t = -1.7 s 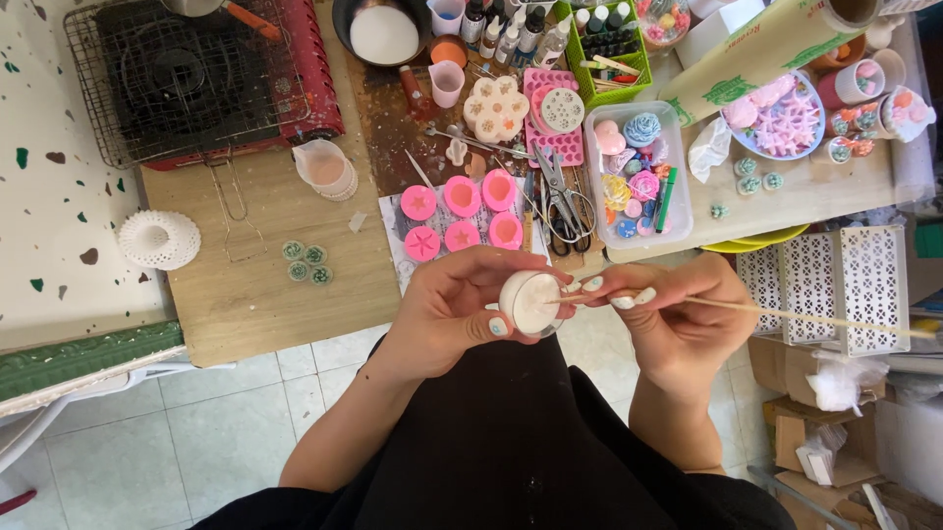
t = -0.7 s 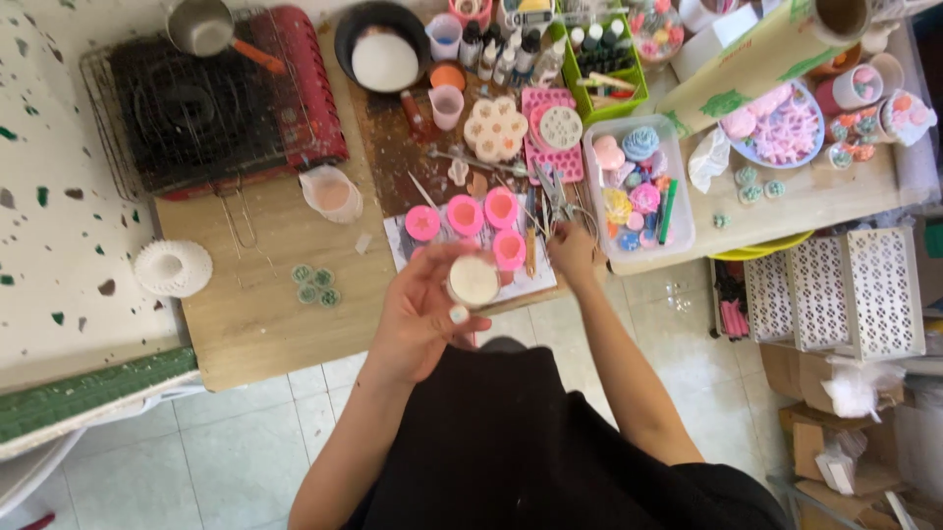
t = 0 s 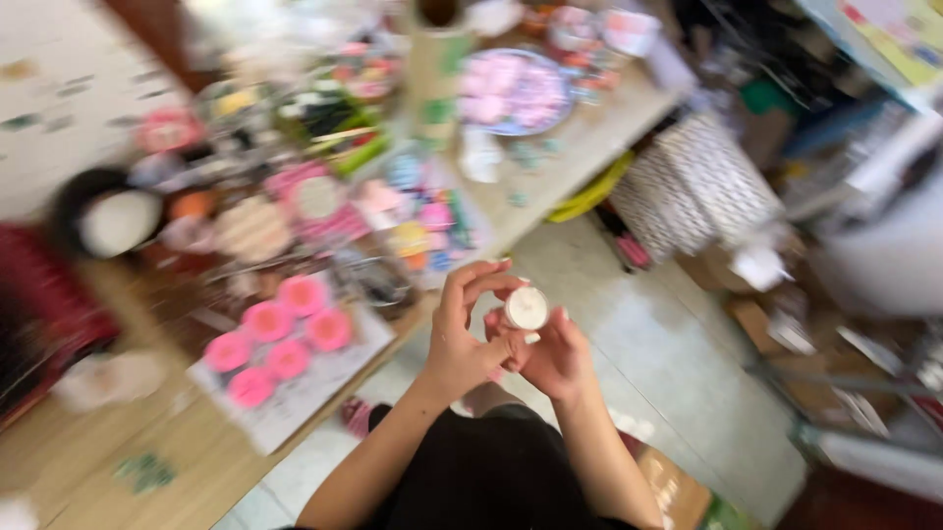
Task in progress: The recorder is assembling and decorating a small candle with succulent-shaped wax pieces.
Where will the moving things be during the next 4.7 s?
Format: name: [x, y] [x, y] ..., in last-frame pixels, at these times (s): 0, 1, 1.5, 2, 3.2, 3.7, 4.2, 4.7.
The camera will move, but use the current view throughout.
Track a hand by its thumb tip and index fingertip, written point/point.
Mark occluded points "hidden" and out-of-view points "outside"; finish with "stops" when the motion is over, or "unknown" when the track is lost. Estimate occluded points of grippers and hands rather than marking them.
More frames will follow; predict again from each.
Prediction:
white tealight candle in clear cup: [526, 308] [876, 79] [817, 89] outside outside outside outside outside
left hand: [530, 339]/[493, 268] [702, 138]/[695, 124] [692, 77]/[694, 92] [802, 34]/[798, 21] outside outside outside [786, 44]/[779, 45]
right hand: [567, 309]/[504, 296] [895, 80]/[876, 77] [848, 82]/[828, 80] [900, 14]/outside outside outside outside outside

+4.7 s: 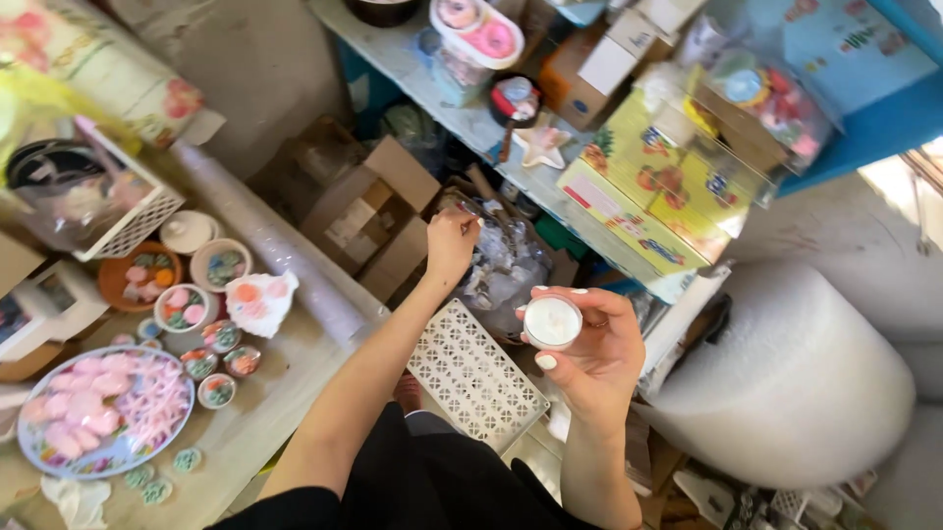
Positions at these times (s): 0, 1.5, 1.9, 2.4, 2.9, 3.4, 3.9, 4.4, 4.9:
white tealight candle in clear cup: [553, 322] [591, 326] [595, 328] [592, 323] [588, 323] [583, 324] [588, 336] [587, 334] [600, 308]
left hand: [480, 221]/[474, 220] [571, 344]/[592, 322] [581, 337]/[589, 307] [587, 334]/[584, 312] [583, 331]/[583, 312] [573, 330]/[580, 313] [553, 350]/[587, 316] [559, 349]/[584, 321] [529, 253]/[527, 239]
right hand: [542, 359]/[575, 295] [594, 360]/[601, 294] [585, 362]/[611, 298] [566, 345]/[616, 315] [563, 342]/[611, 314] [562, 344]/[607, 309] [596, 374]/[601, 298] [587, 373]/[597, 299] [616, 339]/[609, 272]

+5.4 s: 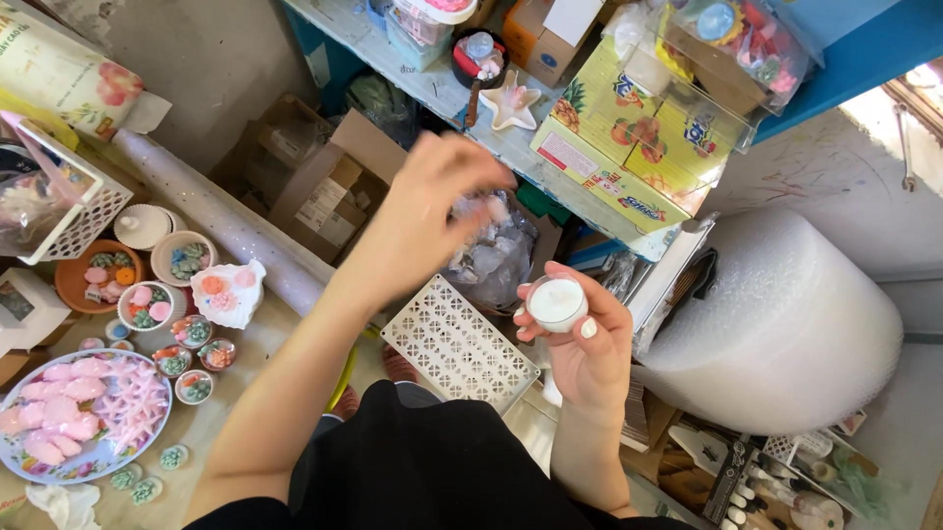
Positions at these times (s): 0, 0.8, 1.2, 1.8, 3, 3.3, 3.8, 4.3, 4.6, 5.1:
white tealight candle in clear cup: [557, 305] [508, 332] [464, 333] [419, 337] [435, 319] [463, 304] [456, 316] [436, 337] [385, 405] outside
left hand: [499, 216]/[502, 184] [462, 365]/[469, 347] [391, 378]/[404, 352] [338, 394]/[335, 369] [371, 356]/[356, 329] [315, 228]/[287, 223] [384, 353]/[386, 320] [349, 393]/[343, 372] [171, 516]/[170, 463] outside
right hand: [587, 325]/[555, 267] [537, 354]/[503, 290] [494, 352]/[455, 286] [447, 355]/[403, 291] [461, 335]/[429, 276] [500, 304]/[438, 267] [490, 314]/[432, 280] [470, 340]/[418, 299] [426, 413]/[363, 351] outside

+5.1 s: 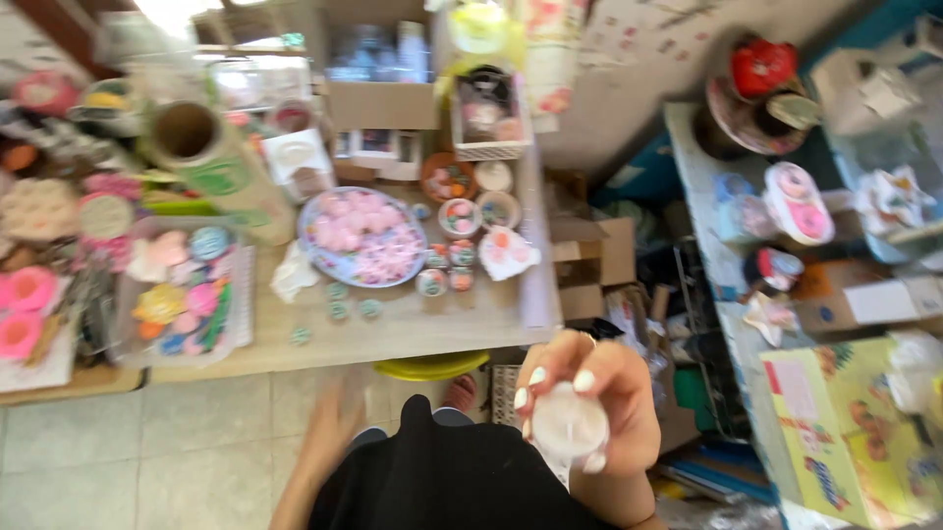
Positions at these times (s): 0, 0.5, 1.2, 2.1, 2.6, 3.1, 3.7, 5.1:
white tealight candle in clear cup: [569, 425] [172, 425] outside outside outside outside outside outside
crumpled white tissue: [295, 274] [295, 274] [295, 274] [295, 274] [295, 274] [295, 274] [295, 274] [10, 226]
right hand: [597, 460]/[579, 387] [193, 445]/[187, 380] outside outside outside [209, 371]/[220, 367] [325, 352]/[330, 355] outside

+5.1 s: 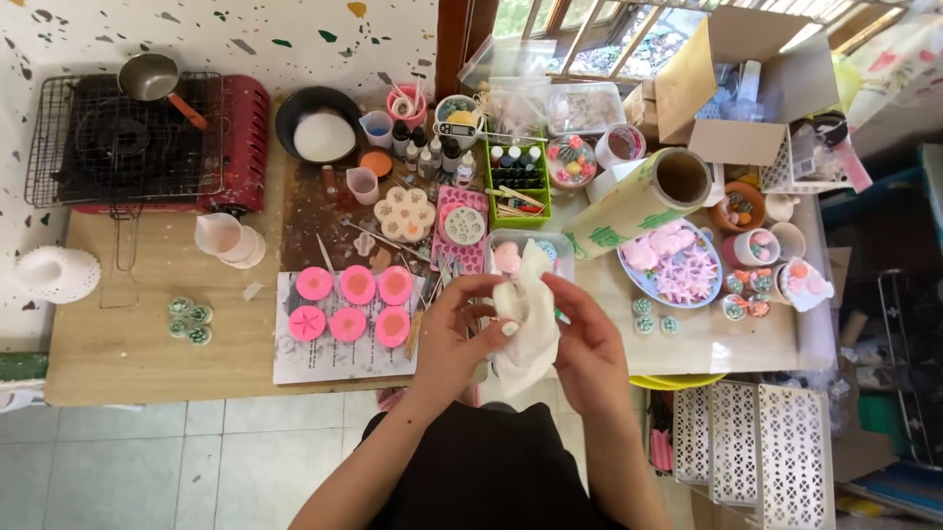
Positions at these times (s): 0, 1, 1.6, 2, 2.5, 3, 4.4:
white tealight candle in clear cup: [508, 302] [536, 324] [553, 344] [524, 358] [520, 354] [513, 360] [533, 361]
crumpled white tissue: [529, 324] [542, 336] [553, 346] [534, 357] [534, 354] [525, 364] [562, 358]
left hand: [511, 330]/[499, 284] [502, 339]/[518, 327] [449, 309]/[452, 316] [521, 360]/[525, 334] [512, 364]/[526, 327] [510, 370]/[517, 340] [533, 388]/[539, 337]
right hand: [555, 340]/[547, 281] [524, 356]/[552, 298] [533, 371]/[566, 330] [531, 377]/[546, 358] [531, 380]/[549, 366] [520, 390]/[534, 341] [576, 379]/[570, 356]

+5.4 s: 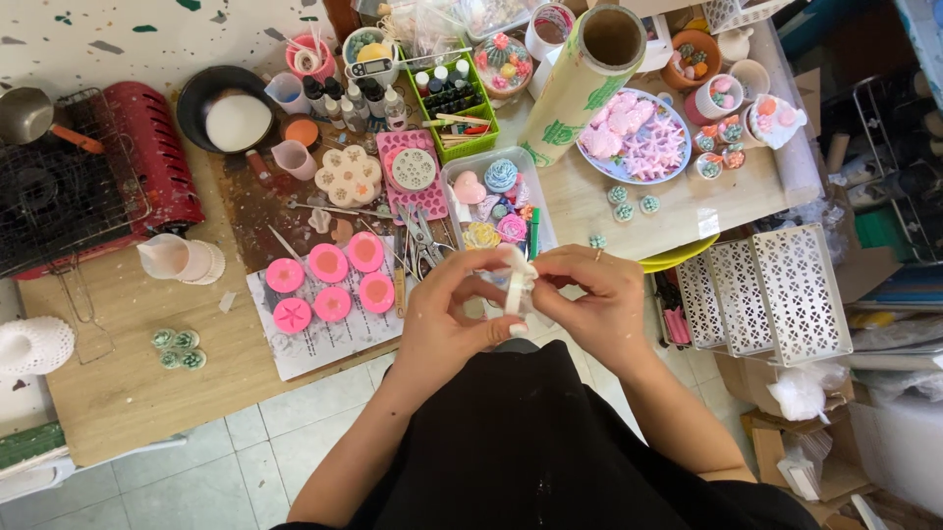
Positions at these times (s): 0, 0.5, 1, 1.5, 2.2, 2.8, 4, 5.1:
white tealight candle in clear cup: [516, 291] [511, 289] [520, 298] [515, 300] [512, 296] [513, 295] [499, 259] [552, 316]
crumpled white tissue: [523, 272] [516, 270] [521, 274] [519, 279] [518, 277] [520, 282] [534, 273] [613, 292]
left hand: [524, 326]/[508, 256] [505, 292]/[512, 302] [518, 322]/[513, 292] [510, 311]/[509, 289] [510, 305]/[507, 290] [509, 300]/[509, 289] [507, 286]/[485, 234] [538, 324]/[543, 267]
right hand: [535, 281]/[532, 265] [533, 286]/[535, 275] [533, 289]/[535, 275] [534, 290]/[536, 278] [536, 287]/[537, 277] [537, 285]/[540, 273] [533, 280]/[539, 253] [635, 292]/[641, 267]

